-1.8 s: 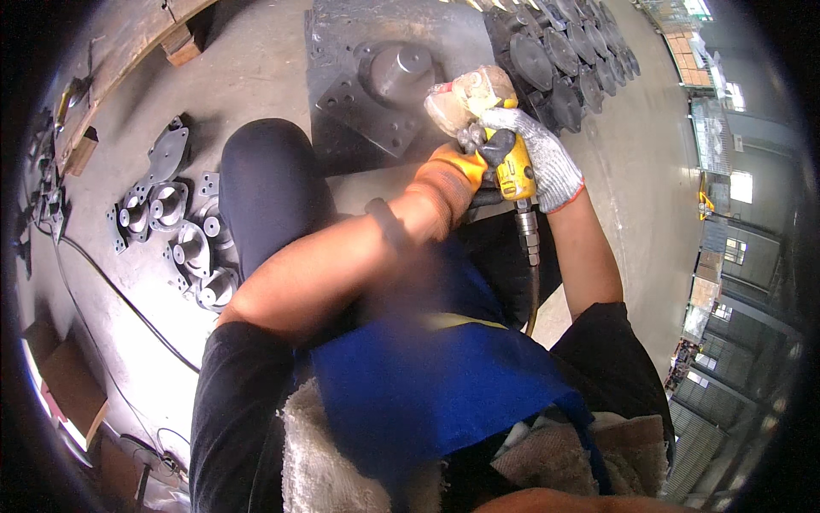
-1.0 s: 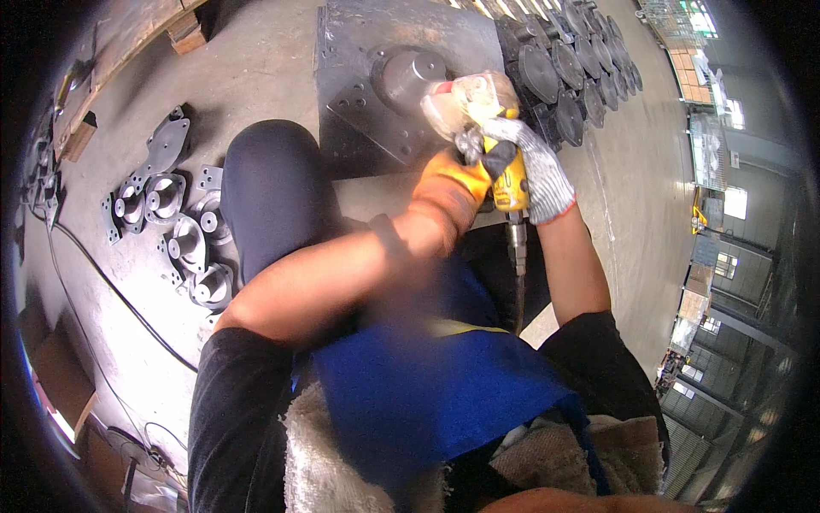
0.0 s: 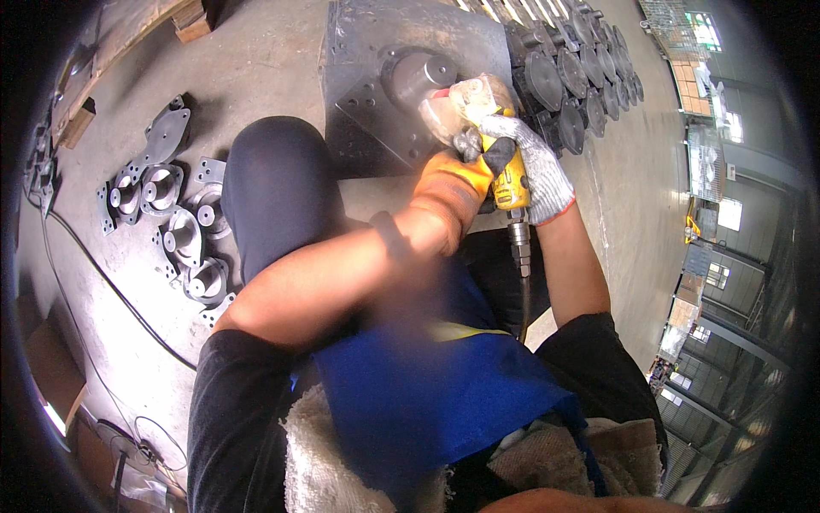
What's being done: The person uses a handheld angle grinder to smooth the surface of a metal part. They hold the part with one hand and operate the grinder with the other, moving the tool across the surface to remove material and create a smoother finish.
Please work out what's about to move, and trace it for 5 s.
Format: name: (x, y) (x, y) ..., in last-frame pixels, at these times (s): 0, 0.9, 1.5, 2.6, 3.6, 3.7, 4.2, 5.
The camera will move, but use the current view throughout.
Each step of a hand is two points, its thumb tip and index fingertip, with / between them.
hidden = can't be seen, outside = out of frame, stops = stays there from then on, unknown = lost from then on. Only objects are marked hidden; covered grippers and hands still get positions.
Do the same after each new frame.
yellow pneumatic angle grinder: (496, 141) (499, 144) (499, 142) (510, 144) (499, 140) (499, 140) (513, 159) (505, 157)
left hand: (477, 178)/(476, 165) (503, 174)/(493, 171) (490, 181)/(486, 168) (523, 175)/(493, 172) (499, 176)/(490, 168) (498, 177)/(487, 168) (506, 196)/(503, 169) (520, 190)/(490, 174)
right hand: (500, 121)/(480, 121) (503, 124)/(482, 126) (496, 124)/(478, 124) (511, 130)/(494, 128) (493, 123)/(477, 126) (496, 122)/(480, 125) (517, 147)/(502, 156) (505, 147)/(489, 148)

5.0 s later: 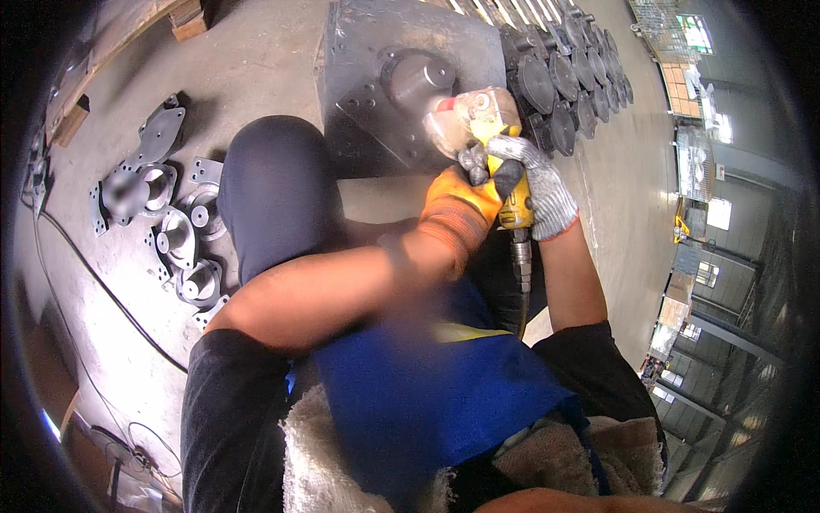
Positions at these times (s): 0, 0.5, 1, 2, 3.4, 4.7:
yellow pneumatic angle grinder: (501, 156) (500, 153) (499, 152) (540, 149) (446, 143) (472, 129)
left hand: (516, 189)/(485, 174) (509, 185)/(478, 174) (510, 190)/(479, 171) (502, 170)/(486, 150) (406, 181)/(413, 175) (492, 157)/(473, 154)
right hand: (501, 147)/(485, 149) (495, 142)/(480, 140) (499, 144)/(486, 146) (549, 135)/(517, 125) (450, 135)/(425, 132) (462, 107)/(445, 107)

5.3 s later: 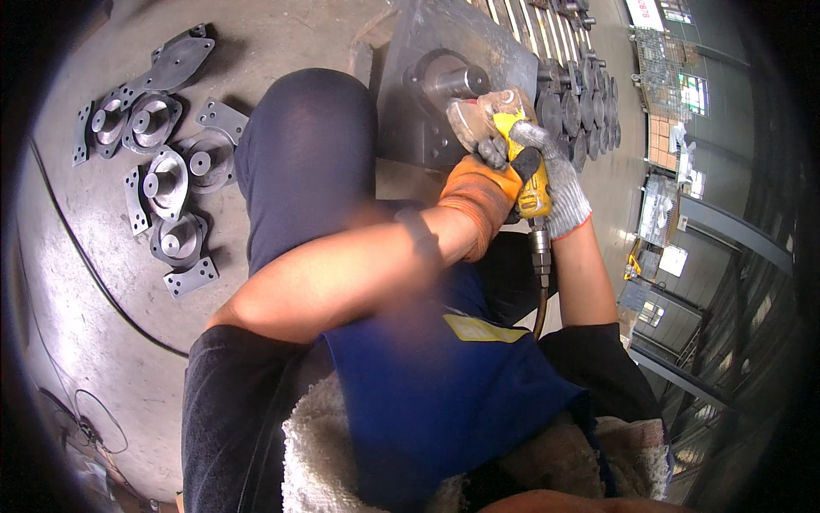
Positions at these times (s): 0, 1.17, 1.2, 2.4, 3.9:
yellow pneumatic angle grinder: (518, 150) (504, 153) (504, 152) (507, 155) (511, 201)
left hand: (529, 187)/(503, 169) (501, 174)/(505, 159) (504, 174)/(505, 159) (521, 183)/(499, 167) (483, 205)/(484, 202)
right hand: (520, 131)/(499, 129) (511, 136)/(488, 132) (511, 137)/(488, 132) (518, 144)/(495, 145) (523, 192)/(508, 187)

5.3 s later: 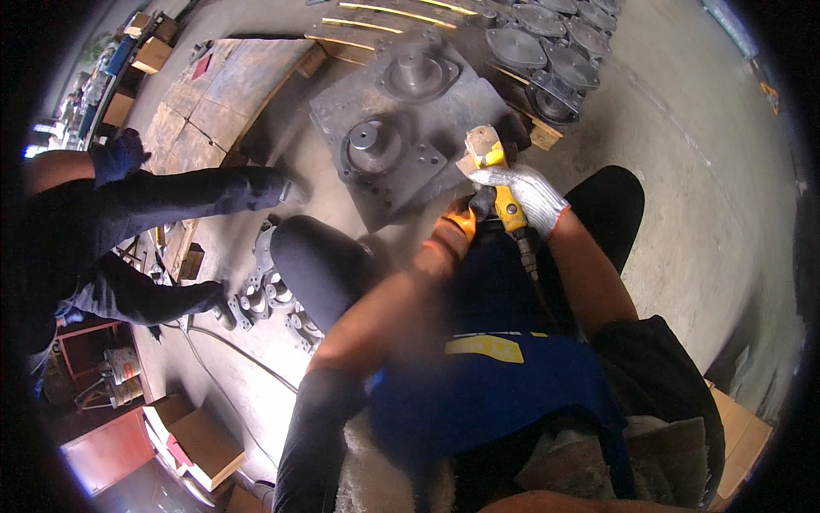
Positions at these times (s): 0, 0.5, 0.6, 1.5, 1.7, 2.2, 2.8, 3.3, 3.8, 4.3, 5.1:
gray cast metal flanged part: (381, 154) (381, 154) (381, 154) (381, 154) (379, 151) (378, 152) (362, 149) (366, 145) (354, 152) (336, 165) (344, 173)
left hand: (478, 210)/(485, 190) (472, 214)/(471, 193) (471, 217)/(470, 196) (409, 211)/(403, 207) (392, 212)/(390, 212) (409, 206)/(412, 181) (367, 209)/(353, 181) (365, 172)/(360, 153) (296, 139)/(322, 133) (295, 166)/(312, 162) (312, 184)/(327, 182)

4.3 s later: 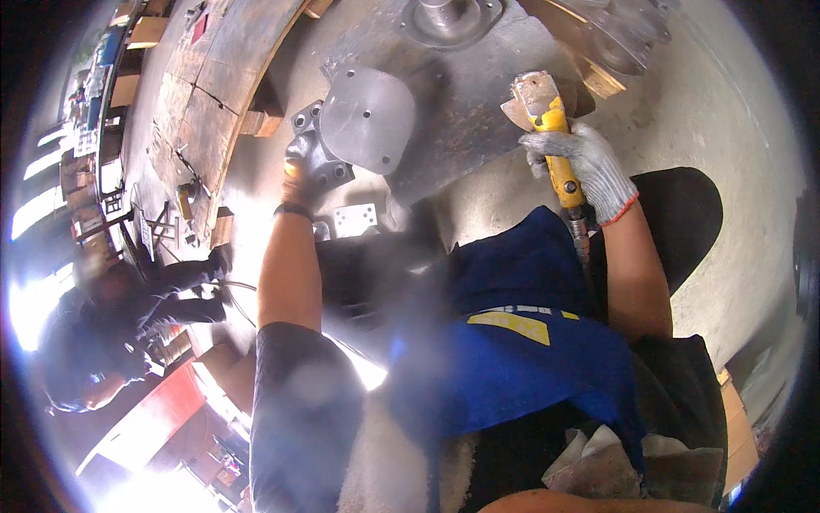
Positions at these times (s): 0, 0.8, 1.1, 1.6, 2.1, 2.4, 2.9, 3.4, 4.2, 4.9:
yellow pneumatic angle grinder: (552, 139) (553, 133) (553, 130) (544, 107) (398, 105) (412, 102) (398, 91) (381, 85) (425, 110) (536, 92)
gray cast metal flanged part: (356, 124) (353, 142) (349, 144) (328, 162) (311, 174) (310, 172) (314, 168) (322, 167) (301, 186) (272, 200)
left hand: (308, 132)/(329, 121) (334, 143)/(352, 136) (331, 139)/(350, 129) (318, 127)/(348, 118) (324, 123)/(349, 124) (324, 124)/(351, 126) (325, 121)/(352, 122) (329, 118)/(356, 120) (317, 124)/(345, 123) (314, 142)/(322, 124)
right hand: (526, 140)/(531, 135) (531, 135)/(536, 129) (530, 133)/(531, 129) (522, 111)/(518, 111) (374, 103)/(384, 117) (389, 96)/(396, 112) (376, 93)/(388, 107) (363, 85)/(375, 93) (403, 111)/(410, 120) (522, 80)/(515, 87)

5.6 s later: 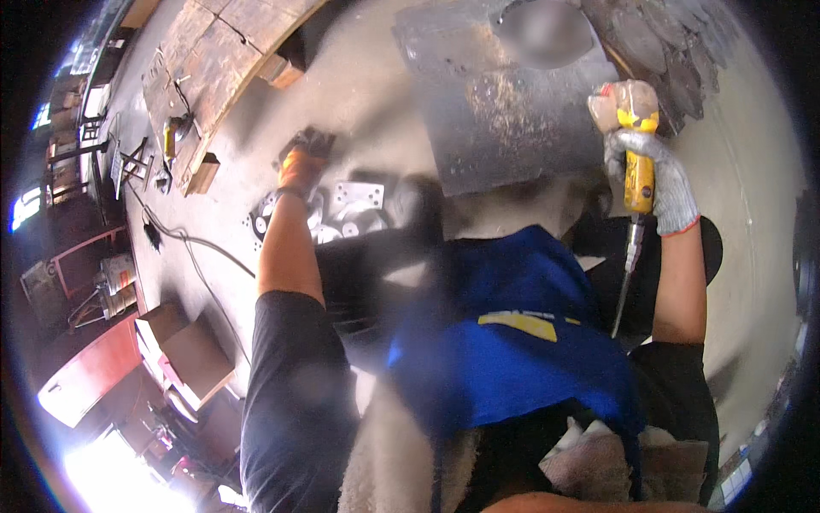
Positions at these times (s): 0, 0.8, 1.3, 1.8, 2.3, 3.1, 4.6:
yellow pneumatic angle grinder: (637, 141) (683, 165) (705, 170) (699, 173) (698, 176) (682, 168) (630, 116)
gray cast metal flanged part: (311, 149) (380, 144) stops
gray cast metal flanged part: (543, 31) (543, 31) (543, 31) (536, 49) (544, 96) (532, 85) (526, 59)
left hand: (334, 151)/(321, 146) (330, 152)/(316, 151) (493, 30)/(462, 2) (512, 44)/(493, 25) (506, 98)/(514, 67) (519, 90)/(513, 59) (625, 171)/(613, 163)
right hand: (628, 135)/(614, 137) (680, 150)/(662, 146) (704, 149)/(691, 149) (701, 158)/(684, 155) (695, 161)/(683, 160) (675, 158)/(663, 153) (631, 112)/(620, 115)

